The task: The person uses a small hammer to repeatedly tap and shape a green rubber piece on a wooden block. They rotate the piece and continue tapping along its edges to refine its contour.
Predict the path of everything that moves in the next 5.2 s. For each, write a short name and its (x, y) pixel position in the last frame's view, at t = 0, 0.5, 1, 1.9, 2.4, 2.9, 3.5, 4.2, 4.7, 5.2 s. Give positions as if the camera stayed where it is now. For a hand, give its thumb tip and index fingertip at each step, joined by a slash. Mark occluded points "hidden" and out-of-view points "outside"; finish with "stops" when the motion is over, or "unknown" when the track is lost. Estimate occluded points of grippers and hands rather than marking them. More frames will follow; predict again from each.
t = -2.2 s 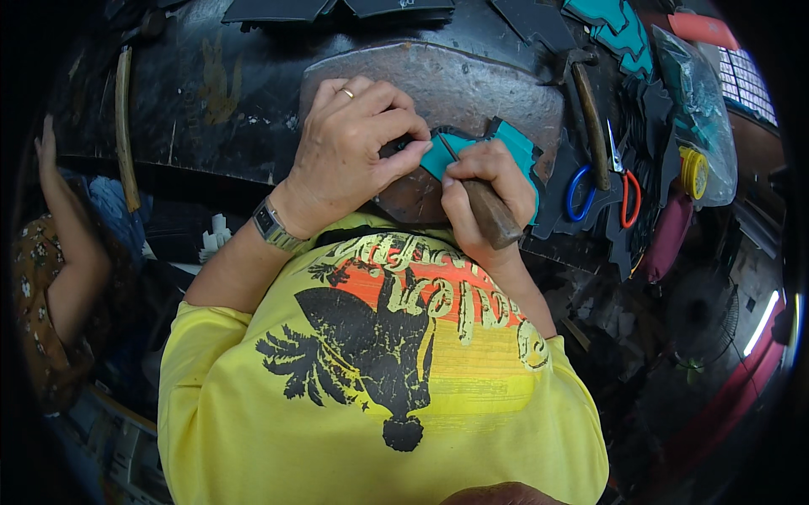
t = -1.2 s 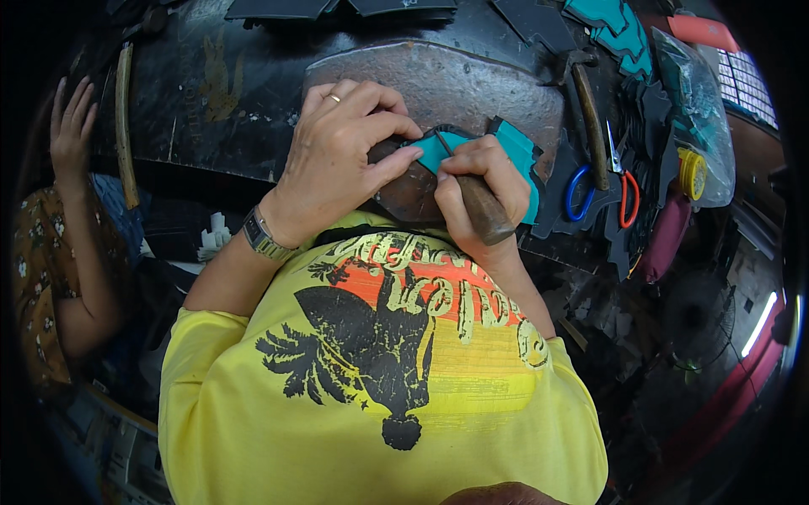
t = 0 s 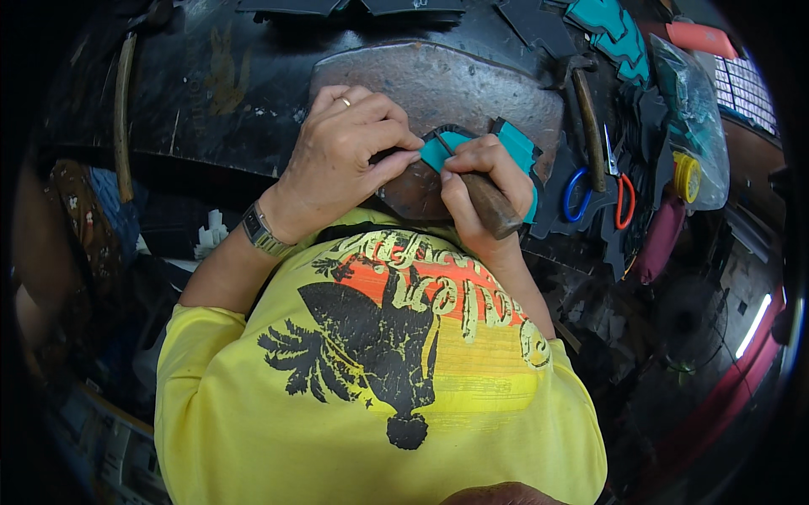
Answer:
teal shoe piece with black edging: (485, 149) (485, 149) (486, 150) (484, 150) (484, 150) (468, 153) (460, 154) (497, 161) (487, 169) (485, 168)
wooden-handled awl: (483, 193) (484, 197) (486, 197) (485, 196) (481, 199) (516, 174) (531, 170) (600, 143) (602, 221) (547, 223)
small hammer with dark wooden handle: (588, 114) (588, 114) (588, 114) (588, 114) (588, 114) (588, 114) (588, 114) (589, 104) (607, 130) (527, 158)
left hand: (406, 157)/(412, 144) (408, 157)/(409, 147) (407, 157)/(407, 146) (397, 161)/(406, 148) (400, 165)/(401, 152) (413, 160)/(398, 149) (413, 156)/(435, 151) (419, 170)/(454, 149) (418, 200)/(451, 160) (421, 203)/(451, 161)
right hand: (445, 174)/(452, 167) (443, 177)/(450, 170) (445, 178)/(451, 171) (442, 180)/(447, 173) (439, 184)/(443, 176) (469, 157)/(482, 143) (503, 145)/(498, 132) (584, 125)/(603, 120) (561, 178)/(587, 143) (509, 196)/(529, 148)

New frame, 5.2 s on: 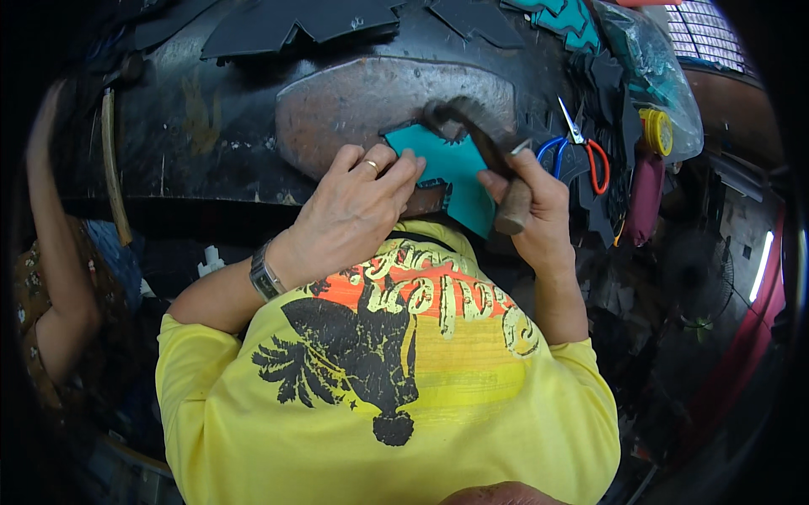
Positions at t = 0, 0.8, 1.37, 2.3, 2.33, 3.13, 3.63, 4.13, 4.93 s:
teal shoe piece with black edging: (447, 160) (451, 169) (444, 174) (432, 110) (434, 111) (431, 166) (416, 182) (409, 186) (409, 191)
wooden-handled awl: (516, 199) (506, 220) (536, 119) (550, 182) (549, 182) (492, 174) (480, 190) (520, 167) (497, 168)
small hammer with dark wooden handle: (483, 141) (483, 155) (534, 90) (538, 107) stops
left hand: (394, 204)/(415, 160) (405, 208)/(428, 163) (398, 182)/(403, 156) (361, 120)/(356, 79) (361, 119)/(360, 82) (434, 129)/(434, 108) (436, 132)/(437, 112) (412, 133)/(426, 117) (411, 152)/(429, 134)
right hand: (476, 182)/(483, 132) (480, 198)/(492, 159) (530, 108)/(541, 80) (522, 145)/(513, 132) (518, 149)/(509, 134) (450, 168)/(450, 158) (449, 173)/(458, 164) (483, 150)/(489, 143) (458, 153)/(469, 147)

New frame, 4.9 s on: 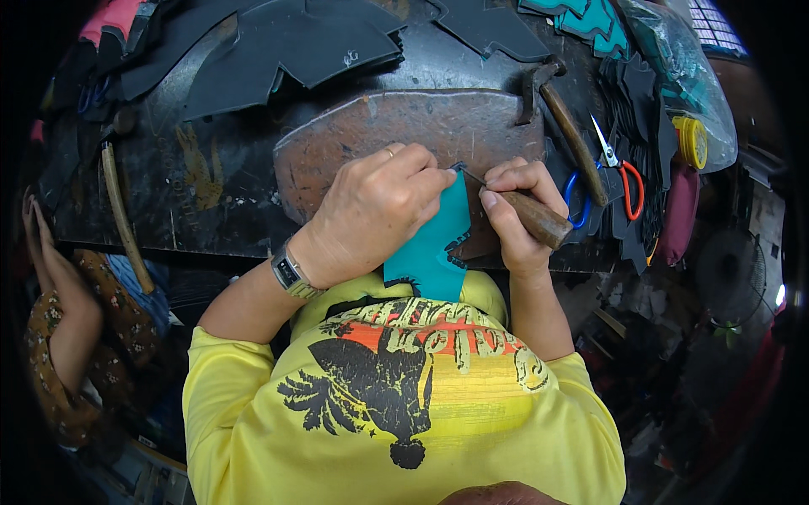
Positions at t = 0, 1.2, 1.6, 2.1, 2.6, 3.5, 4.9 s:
teal shoe piece with black edging: (430, 240) (436, 243) (434, 242) (433, 241) (431, 242) (428, 242) (434, 213)
wooden-handled awl: (525, 211) (509, 222) (501, 225) (504, 223) (497, 229) (492, 230) (501, 230)
left hand: (431, 194)/(448, 175) (427, 196)/(437, 179) (421, 197)/(427, 181) (420, 200)/(423, 188) (419, 199)/(420, 186) (416, 202)/(416, 184) (433, 179)/(433, 169)
right hand: (482, 195)/(493, 188) (466, 203)/(475, 195) (462, 204)/(470, 198) (461, 207)/(470, 199) (454, 212)/(463, 204) (451, 211)/(456, 204) (464, 209)/(476, 195)

